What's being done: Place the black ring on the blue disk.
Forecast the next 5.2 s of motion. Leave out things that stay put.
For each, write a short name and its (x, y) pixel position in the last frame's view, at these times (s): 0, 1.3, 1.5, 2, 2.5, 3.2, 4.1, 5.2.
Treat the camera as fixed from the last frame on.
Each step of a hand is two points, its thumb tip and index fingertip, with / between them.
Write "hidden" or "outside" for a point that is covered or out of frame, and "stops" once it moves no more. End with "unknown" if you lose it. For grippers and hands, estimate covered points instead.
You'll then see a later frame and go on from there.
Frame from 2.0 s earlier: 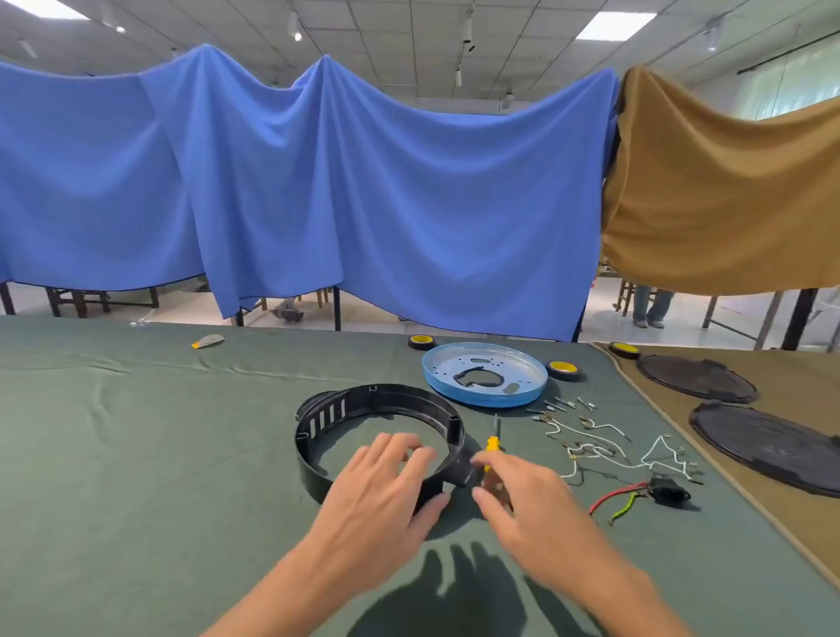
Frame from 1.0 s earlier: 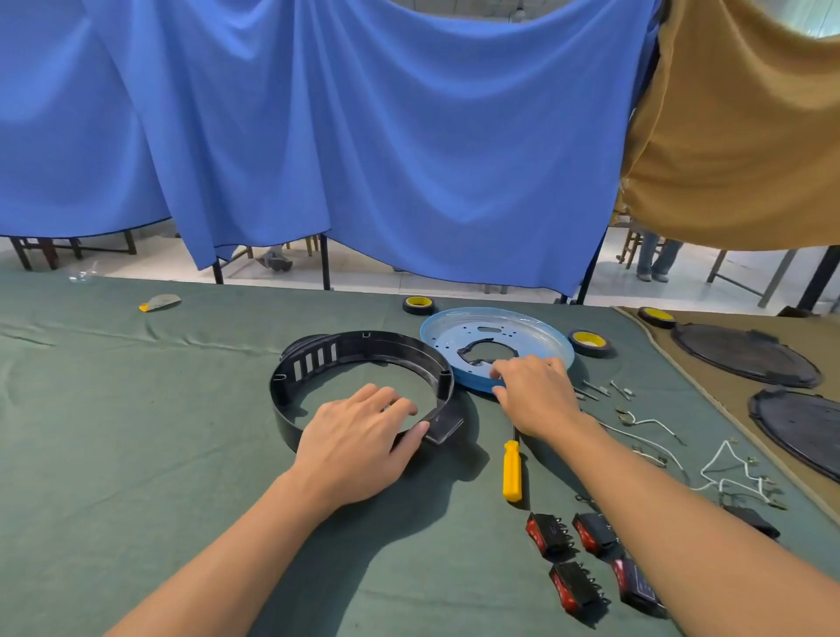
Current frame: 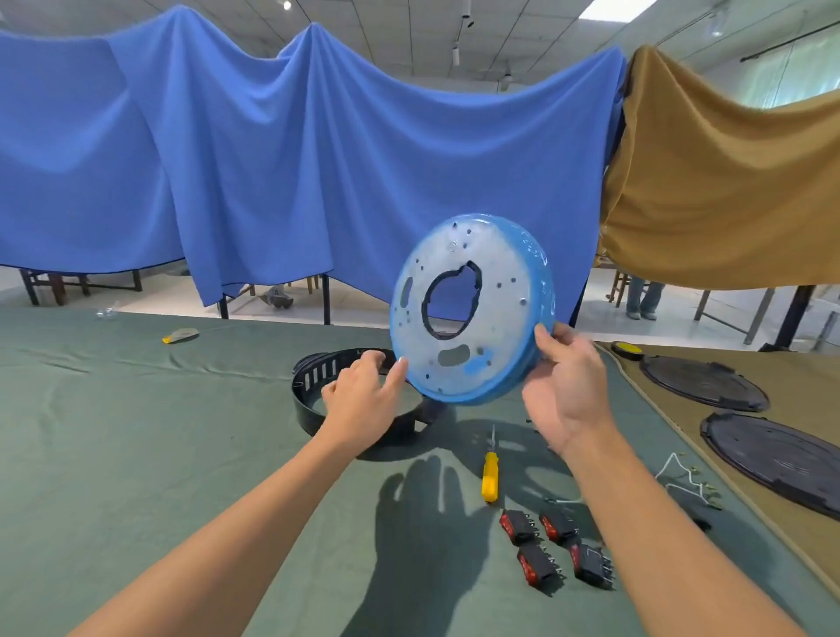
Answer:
black plastic ring: (357, 394) (357, 394) (357, 394) (357, 394) (363, 390) (366, 385) (441, 384) (417, 430)
blue perforated disk: (470, 309) (374, 544) (379, 544) (396, 532) (401, 534) (403, 538) (398, 498) (398, 498)
yellow-handled screwdriver: (491, 472) (491, 472) (491, 472) (490, 457) hidden hidden (517, 472) (517, 472)
left hand: (401, 357)/(386, 357) (278, 486)/(269, 501) (285, 485)/(282, 496) (350, 444)/(340, 440) (355, 427)/(347, 419) (333, 416)/(331, 408) (351, 398)/(332, 338) (324, 371)/(297, 418)
right hand: (531, 327)/(525, 318) (445, 526)/(478, 508) (467, 507)/(495, 515) (491, 462)/(493, 447) (451, 408)/(451, 409) (443, 381)/(431, 365) (550, 378)/(531, 364) (528, 409)/(527, 426)

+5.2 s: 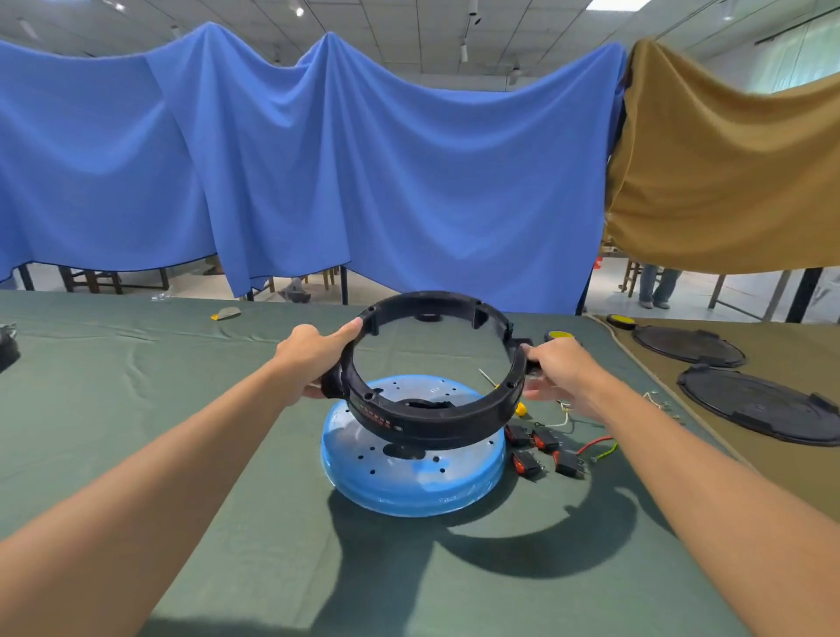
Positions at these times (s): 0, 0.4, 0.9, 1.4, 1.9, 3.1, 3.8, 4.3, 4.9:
black plastic ring: (432, 368) (420, 390) (421, 390) (427, 379) (422, 383) (420, 390) stops
left hand: (360, 318)/(339, 357) (349, 345)/(334, 384) (354, 347)/(338, 383) (368, 336)/(351, 361) (355, 341)/(344, 365) (350, 338)/(362, 360) (348, 337)/(369, 347) (341, 335)/(365, 343) (340, 336)/(365, 349)
right hand: (520, 348)/(519, 363) (509, 372)/(498, 385) (505, 365)/(495, 380) (504, 364)/(501, 383) (502, 369)/(489, 377) (463, 342)/(476, 343) (478, 353)/(468, 359) (479, 350)/(474, 359) (479, 355)/(474, 362)

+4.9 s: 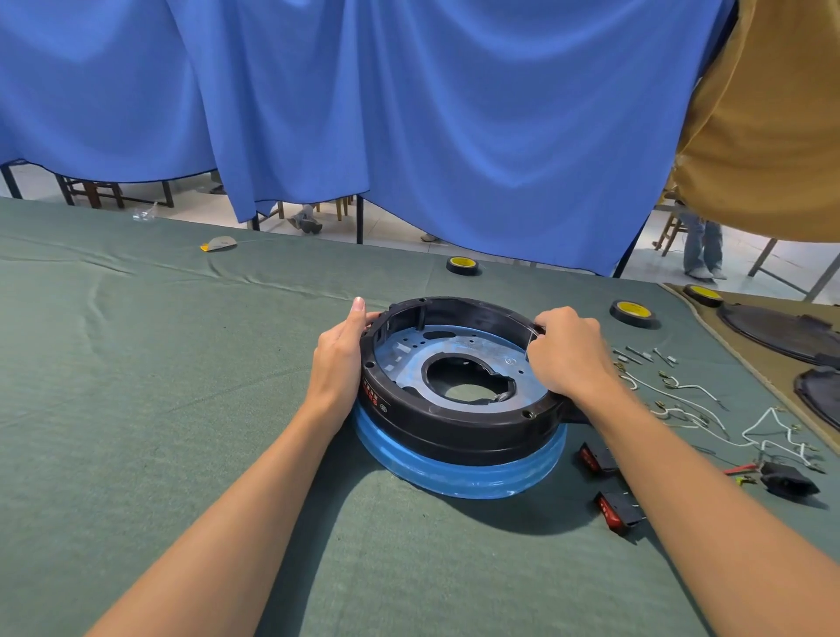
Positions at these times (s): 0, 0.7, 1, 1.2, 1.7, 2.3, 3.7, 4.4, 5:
left hand: (362, 297)/(393, 315) (367, 298)/(393, 323) (373, 301)/(397, 318) (377, 314)/(396, 321) (382, 324)/(398, 320) (379, 311)/(386, 346) (376, 310)/(393, 325) (387, 318)/(384, 353) (382, 320)/(378, 356)
right hand: (549, 337)/(539, 345) (548, 335)/(523, 339) (534, 334)/(530, 335) (549, 327)/(536, 337) (546, 337)/(531, 335) (546, 331)/(525, 338) (541, 327)/(556, 336) (547, 350)/(534, 351) (546, 348)/(541, 338)

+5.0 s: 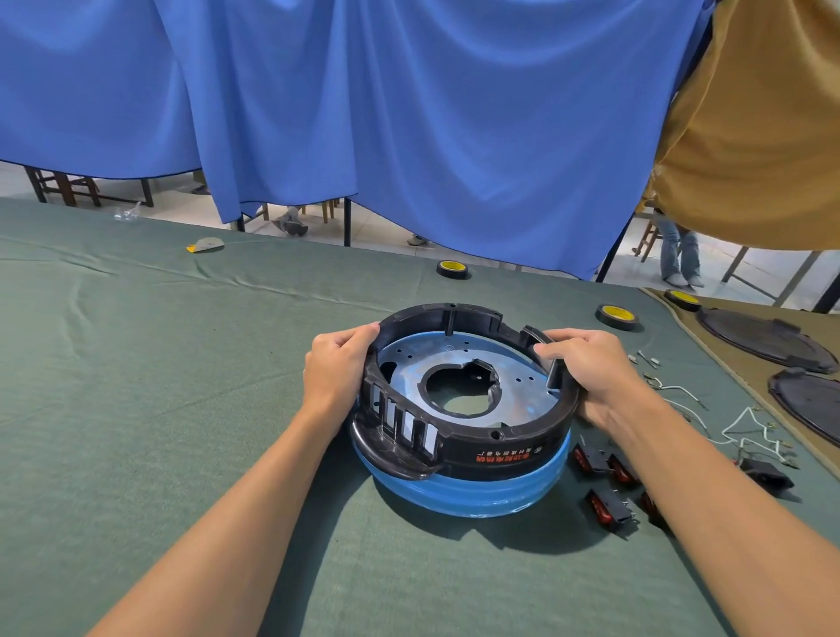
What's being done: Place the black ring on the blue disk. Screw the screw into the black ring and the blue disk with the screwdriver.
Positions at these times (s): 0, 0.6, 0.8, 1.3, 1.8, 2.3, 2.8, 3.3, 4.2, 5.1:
black plastic ring: (467, 390) (467, 391) (464, 391) (464, 392) (457, 393) stops
left hand: (377, 323)/(372, 358) (378, 323)/(371, 360) (376, 324)/(366, 362) (378, 325)/(375, 364) (401, 306)/(400, 303) (592, 365)/(556, 356) (579, 373)/(557, 362) (578, 370)/(555, 368) (579, 366)/(555, 355) (543, 354)/(546, 333)
right hand: (537, 350)/(532, 341) (538, 346)/(534, 340) (536, 351)/(531, 344) (536, 355)/(531, 349) (600, 341)/(589, 344) (627, 367)/(609, 363) (657, 356)/(635, 350) (633, 358)/(608, 347) (612, 389)/(617, 380) (591, 363)/(585, 366)

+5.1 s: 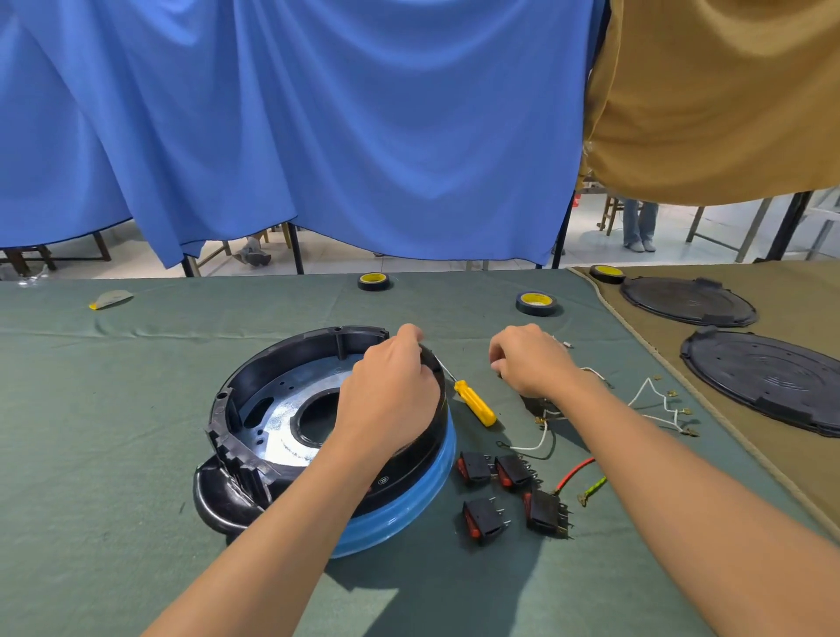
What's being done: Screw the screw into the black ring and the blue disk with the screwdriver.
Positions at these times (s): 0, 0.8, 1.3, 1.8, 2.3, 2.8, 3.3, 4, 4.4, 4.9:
black plastic ring: (322, 423) (324, 424) (325, 423) (327, 421) (309, 385) (310, 387) (311, 387) (311, 386) (309, 380) (336, 322)
blue perforated disk: (341, 449) (340, 450) (341, 450) (340, 447) (317, 415) (318, 414) (319, 415) (319, 416) (322, 410) (375, 347)
long dark screw: (500, 359) (500, 359) (500, 359) (500, 359) (500, 359) (500, 359) (500, 359) (483, 347) (472, 339) (460, 301)
left hand: (411, 365)/(420, 340) (405, 371)/(414, 333) (405, 367)/(414, 333) (470, 425)/(403, 366) (394, 455)/(390, 364) (398, 456)/(395, 374) (408, 446)/(395, 372) (400, 457)/(398, 377) (405, 439)/(398, 360) (417, 312)/(367, 245)
right hand: (495, 359)/(492, 362) (436, 363)/(426, 363) (439, 370)/(434, 355) (432, 375)/(434, 361) (400, 379)/(409, 372) (425, 360)/(428, 352) (514, 347)/(502, 344) (502, 355)/(490, 356) (484, 332)/(470, 339) (470, 293)/(459, 284)

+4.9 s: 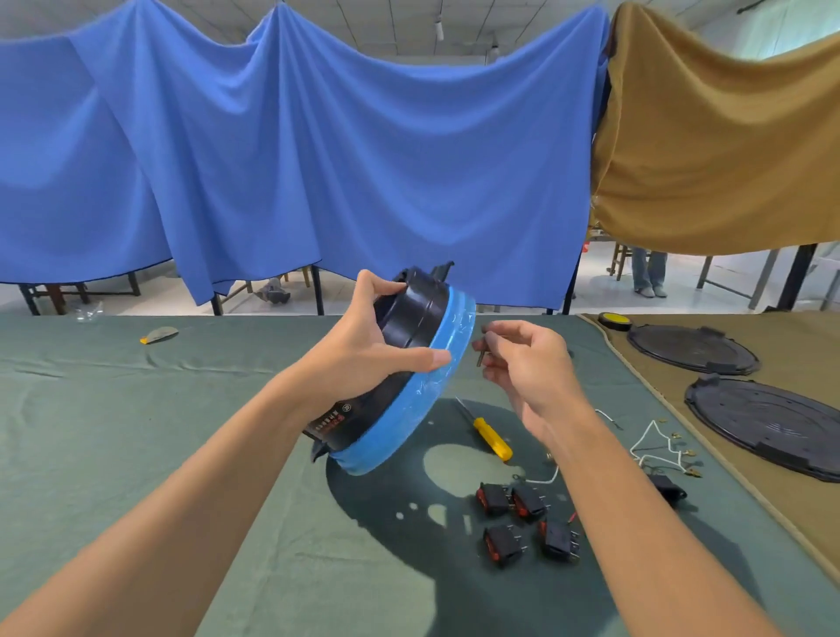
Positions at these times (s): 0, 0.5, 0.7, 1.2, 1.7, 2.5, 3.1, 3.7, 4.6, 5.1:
black plastic ring: (381, 361) (356, 381) (363, 413) (346, 454) (342, 457) (370, 456) (384, 471) stops
blue perforated disk: (411, 384) (404, 347) (404, 370) (355, 397) (354, 399) (387, 402) (393, 412) stops
long dark screw: (482, 345) (449, 339) (421, 347) (345, 379) (290, 363) hidden hidden hidden hidden hidden
left hand: (448, 355)/(406, 298) (349, 287)/(330, 287) (332, 317)/(347, 329) (267, 374)/(325, 370) (263, 379)/(312, 372) (296, 392)/(330, 392) (292, 382)/(322, 426) (286, 379)/(324, 425) (287, 384)/(323, 425) (294, 391)/(323, 427)
right hand: (490, 339)/(481, 331) (459, 323)/(446, 319) (430, 329)/(418, 327) (346, 353)/(333, 357) (293, 341)/(286, 345) (308, 370)/(298, 370) (304, 392)/(297, 390) (309, 393)/(295, 394) (300, 391)/(289, 394) (291, 397)/(299, 397)

